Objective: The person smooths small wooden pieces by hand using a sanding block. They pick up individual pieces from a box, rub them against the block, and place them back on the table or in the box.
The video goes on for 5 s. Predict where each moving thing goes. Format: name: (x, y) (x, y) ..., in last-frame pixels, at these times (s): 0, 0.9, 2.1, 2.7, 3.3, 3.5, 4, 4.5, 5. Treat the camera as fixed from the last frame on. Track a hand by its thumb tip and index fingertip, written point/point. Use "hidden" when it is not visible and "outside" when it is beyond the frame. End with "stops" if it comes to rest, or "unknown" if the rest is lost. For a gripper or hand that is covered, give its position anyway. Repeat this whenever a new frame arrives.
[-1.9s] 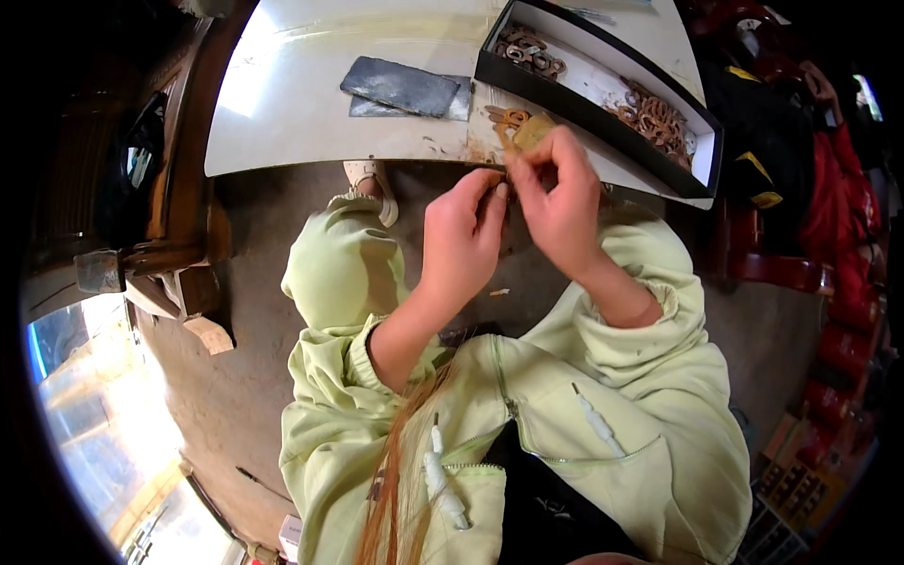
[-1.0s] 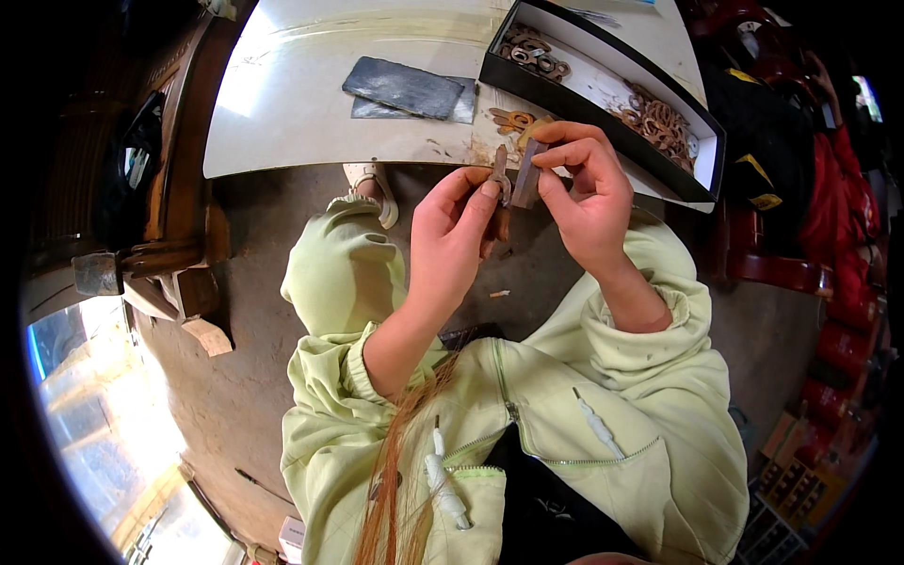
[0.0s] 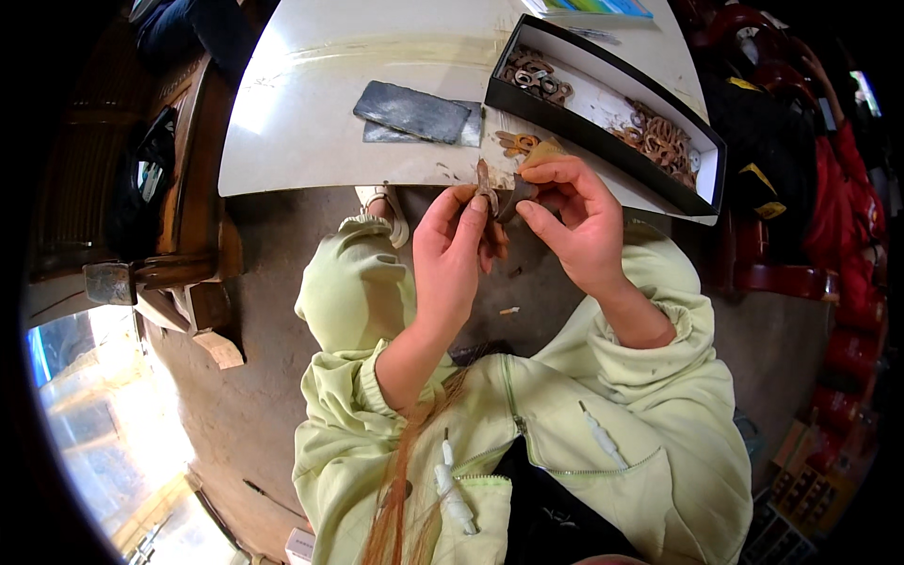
small carved wooden piece: (487, 196) (503, 199) (515, 200) (511, 197) (511, 199) (516, 203) (513, 204) (510, 204) (516, 199)
small dark piece of sandpaper: (518, 195) (534, 197) (551, 185) (550, 196) (540, 203) (539, 204) (540, 214) (541, 211) (547, 207)
left hand: (479, 199)/(492, 197) (497, 202)/(509, 201) (510, 205)/(516, 203) (512, 210)/(517, 202) (510, 212)/(512, 207) (510, 213)/(517, 218) (507, 210)/(515, 217) (505, 214)/(510, 222) (512, 210)/(521, 219)
right hand: (526, 208)/(532, 175) (546, 194)/(542, 180) (552, 182)/(550, 173) (539, 199)/(540, 184) (531, 208)/(534, 195) (528, 209)/(535, 200) (528, 211)/(543, 208) (523, 215)/(541, 214) (533, 213)/(549, 210)

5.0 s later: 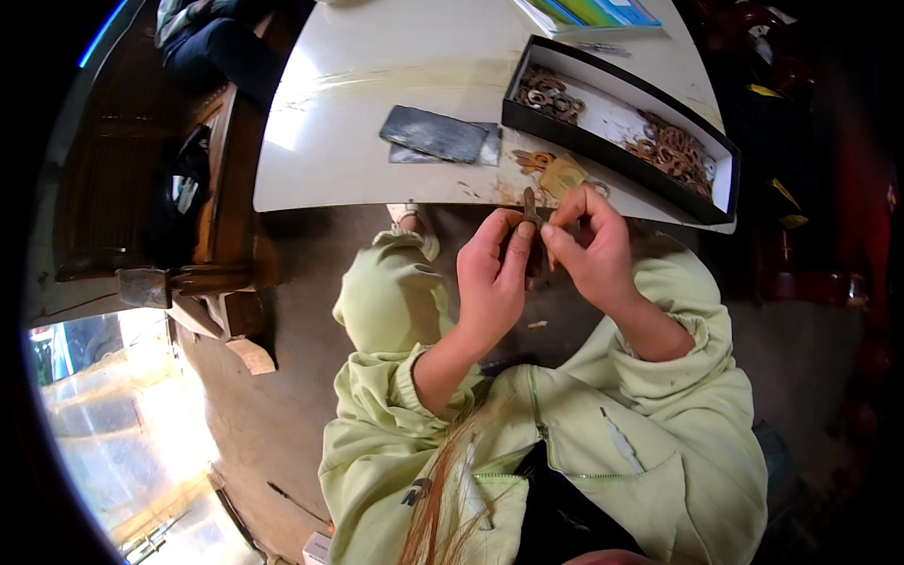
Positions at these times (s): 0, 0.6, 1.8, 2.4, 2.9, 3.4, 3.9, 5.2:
small dark piece of sandpaper: (559, 222) (552, 235) (565, 222) (574, 203) (552, 215) (539, 222) hidden hidden
left hand: (525, 225)/(535, 234) (521, 229)/(530, 235) (543, 241)/(547, 239) (540, 234)/(546, 235) (532, 236)/(539, 233) (526, 235)/(535, 224) (527, 212)/(534, 224) (526, 203)/(529, 217)
right hand: (546, 228)/(561, 225) (539, 235)/(555, 232) (548, 217)/(564, 220) (558, 198)/(572, 196) (558, 226)/(561, 212) (554, 234)/(547, 221) (543, 219)/(533, 203) (538, 205)/(529, 186)

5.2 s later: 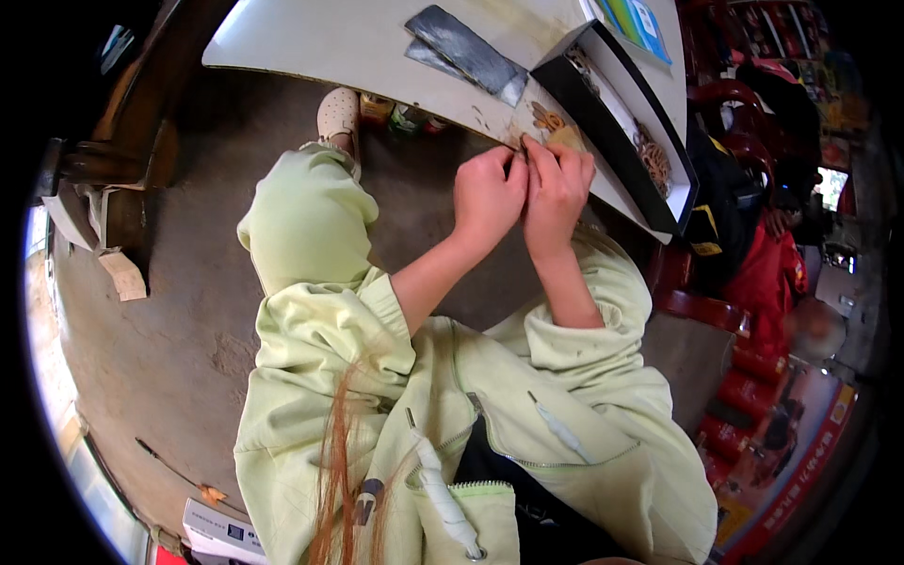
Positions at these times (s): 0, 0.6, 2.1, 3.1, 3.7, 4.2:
right hand: (534, 161)/(533, 141) (526, 160)/(526, 143) (531, 162)/(531, 144) (529, 168)/(528, 151) (565, 142)/(555, 134) (539, 140)/(540, 137)

